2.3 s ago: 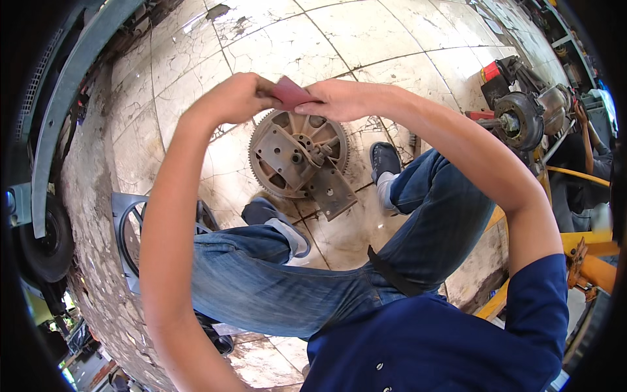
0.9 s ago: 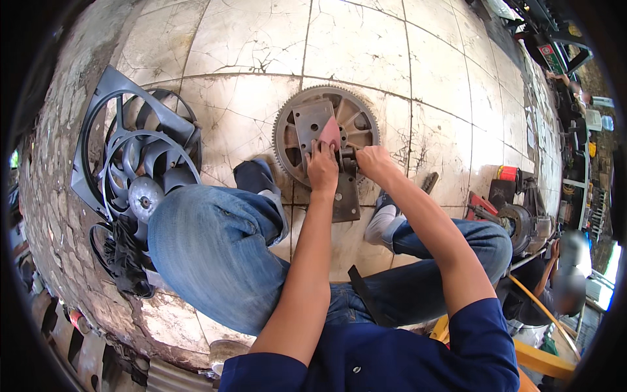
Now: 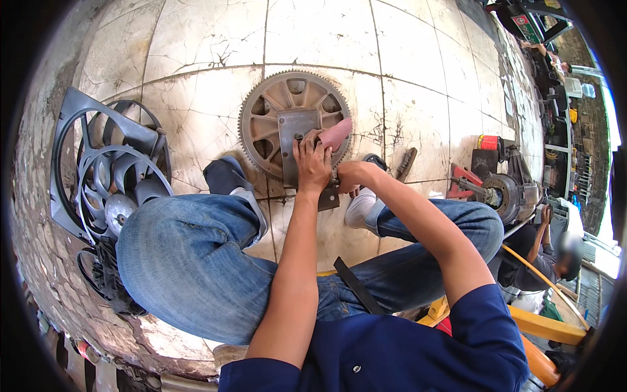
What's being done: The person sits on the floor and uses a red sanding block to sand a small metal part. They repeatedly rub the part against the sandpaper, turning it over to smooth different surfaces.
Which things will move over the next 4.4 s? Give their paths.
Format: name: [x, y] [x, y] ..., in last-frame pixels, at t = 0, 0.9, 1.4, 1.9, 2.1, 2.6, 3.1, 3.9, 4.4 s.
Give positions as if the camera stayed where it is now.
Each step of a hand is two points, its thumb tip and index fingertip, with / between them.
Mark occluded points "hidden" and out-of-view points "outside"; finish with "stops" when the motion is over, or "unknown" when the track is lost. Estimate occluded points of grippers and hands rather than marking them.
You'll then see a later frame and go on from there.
right hand: [339, 198]/[345, 193] [340, 201]/[348, 201] [348, 192]/[351, 182] [351, 178]/[353, 176] [348, 189]/[353, 184] [352, 182]/[358, 174] [354, 188]/[359, 181] [362, 176]/[361, 172] [356, 188]/[363, 185]

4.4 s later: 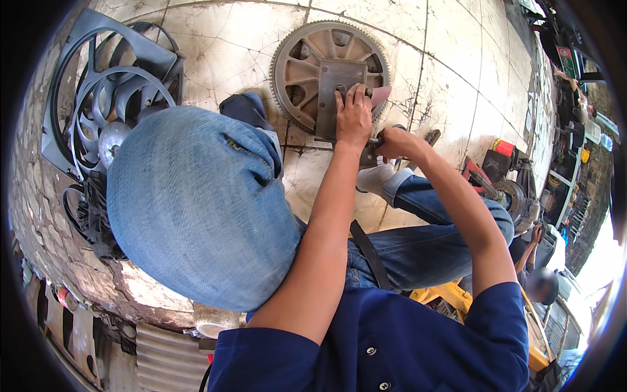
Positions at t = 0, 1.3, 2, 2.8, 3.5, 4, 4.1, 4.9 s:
red sandpaper sheet: [379, 95] [381, 96] [380, 94] [380, 96] [402, 65] [545, 42] [562, 55] [530, 43]
small dark cylindrical bushing: hidden [377, 141] [380, 142] [381, 144] [441, 112] [548, 73] [560, 85] [521, 9]
metal bracket with drilled plates: [342, 111] [343, 110] [343, 110] [343, 109] [360, 125] stops
left hand: [371, 105]/[367, 96] [372, 106]/[367, 97] [372, 104]/[367, 94] [371, 106]/[366, 95] [393, 76]/[387, 69] [548, 59]/[526, 49] [575, 71]/[537, 56] [529, 18]/[517, 1]
right hand: [379, 155]/[385, 153] [384, 149]/[381, 136] [380, 158]/[383, 159] [387, 146]/[386, 138] [432, 123]/[429, 90] unknown

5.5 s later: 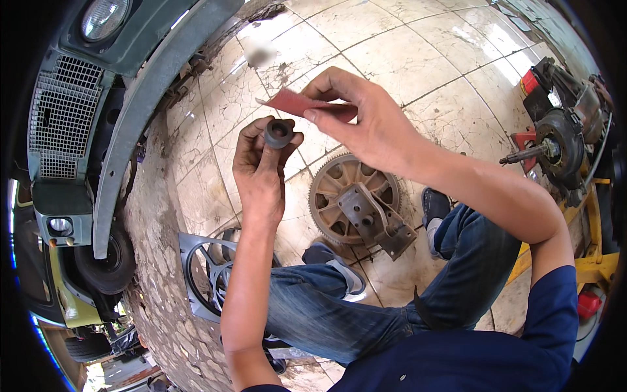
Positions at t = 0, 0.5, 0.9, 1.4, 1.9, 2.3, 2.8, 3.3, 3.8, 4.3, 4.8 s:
red sandpaper sheet: [308, 106] [275, 139] [267, 148] [266, 154] [265, 147] [276, 122] [294, 109] [293, 113] [298, 110] [322, 96] [325, 100]
small dark cylindrical bushing: [278, 133] hidden hidden hidden hidden [278, 138] [283, 135] [284, 139] [297, 129] [292, 128] [292, 133]
left hand: [274, 133]/[272, 119] [285, 135]/[279, 124] [280, 140]/[276, 126] [277, 141]/[275, 128] [274, 146]/[278, 134] [281, 137]/[272, 136] [291, 135]/[281, 133] [292, 140]/[286, 133] [299, 133]/[290, 127] [289, 128]/[281, 124] [290, 134]/[278, 124]
right hand: [312, 117]/[308, 103] [307, 155]/[271, 127] [292, 164]/[267, 130] [299, 168]/[266, 136] [298, 167]/[272, 138] [303, 142]/[281, 119] [305, 124]/[287, 109] [302, 123]/[285, 117] [309, 119]/[300, 118] [326, 96]/[325, 94] [338, 114]/[332, 106]

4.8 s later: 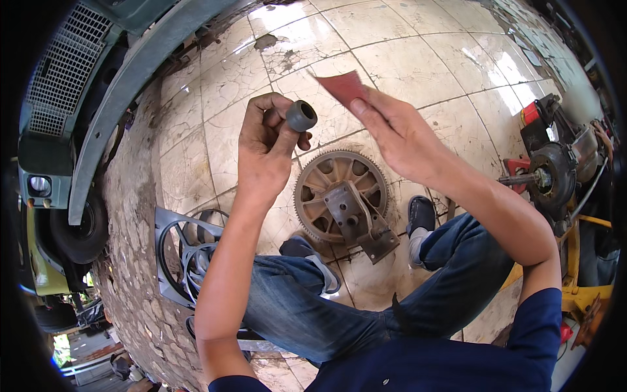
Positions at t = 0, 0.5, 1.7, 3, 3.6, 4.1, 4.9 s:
red sandpaper sheet: [343, 88] [329, 111] [337, 113] [356, 104] [359, 105] [358, 102] [369, 49]
small dark cylindrical bushing: [301, 116] [311, 120] [323, 131] [338, 110] [349, 118] [338, 112] [359, 71]
left hand: [299, 116]/[288, 103] [308, 129]/[296, 115] [329, 141]/[323, 126] [351, 125]/[334, 109] [355, 129]/[338, 108] [350, 126]/[334, 107] [364, 88]/[344, 66]
right hand: [356, 104]/[346, 96] [342, 133]/[330, 126] [342, 118]/[328, 119] [359, 97]/[344, 103] [366, 96]/[348, 105] [364, 100]/[350, 105] [376, 72]/[356, 62]

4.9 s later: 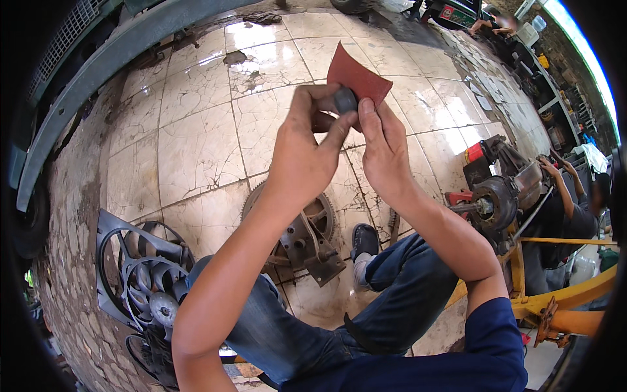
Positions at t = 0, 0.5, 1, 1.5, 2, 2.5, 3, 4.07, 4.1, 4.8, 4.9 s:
red sandpaper sheet: [359, 82] [377, 74] [363, 88] [359, 86] [354, 101] [351, 107] [354, 103] [370, 111] [368, 112] [389, 87] [375, 94]
small dark cylindrical bushing: [344, 100] [354, 80] [343, 94] [304, 86] [290, 101] [287, 103] [290, 102] [298, 128] [296, 127] [279, 113] [281, 123]
left hand: [346, 115]/[331, 93] [356, 98]/[349, 66] [347, 109]/[338, 81] [296, 80]/[311, 76] [320, 84]/[323, 99] [320, 92]/[319, 103] [316, 88]/[319, 100] [333, 120]/[328, 118] [332, 119]/[327, 119] [305, 104]/[302, 108] [286, 105]/[294, 103]
right hand: [362, 103]/[343, 91] [385, 72]/[352, 69] [382, 76]/[341, 81] [384, 74]/[365, 96] [372, 74]/[351, 87] [363, 81]/[347, 86] [368, 76]/[351, 84] [386, 82]/[368, 87] [383, 83]/[366, 89] [398, 68]/[383, 71] [385, 77]/[376, 78]

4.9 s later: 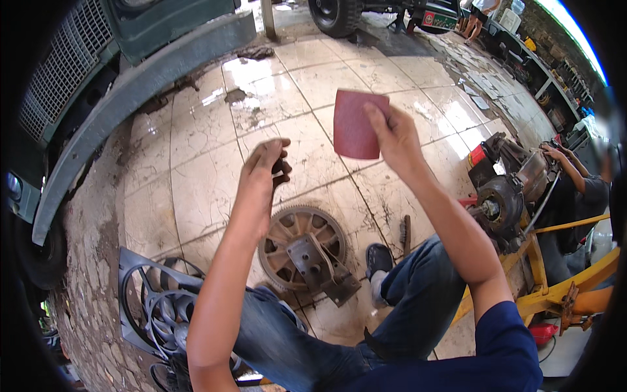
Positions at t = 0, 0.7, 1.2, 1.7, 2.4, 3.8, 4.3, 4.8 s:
red sandpaper sheet: [360, 124] [330, 129] [325, 160] [330, 160] [337, 166] [333, 164] stops
small dark cylindrical bushing: [277, 165] [309, 168] [309, 159] [314, 153] [315, 151] [316, 151] [320, 155] [320, 164]
left hand: [279, 149]/[287, 145] [313, 187]/[309, 154] [314, 174]/[303, 150] [320, 168]/[305, 149] [322, 167]/[311, 147] [320, 164]/[308, 145] [319, 167]/[311, 147] [318, 170]/[310, 152]
right hand: [365, 107]/[359, 108] [327, 127]/[317, 117] [326, 144]/[305, 141] [333, 146]/[313, 140] [336, 145]/[319, 153] [335, 141]/[317, 148] [338, 141]/[318, 154] [332, 147]/[312, 159]

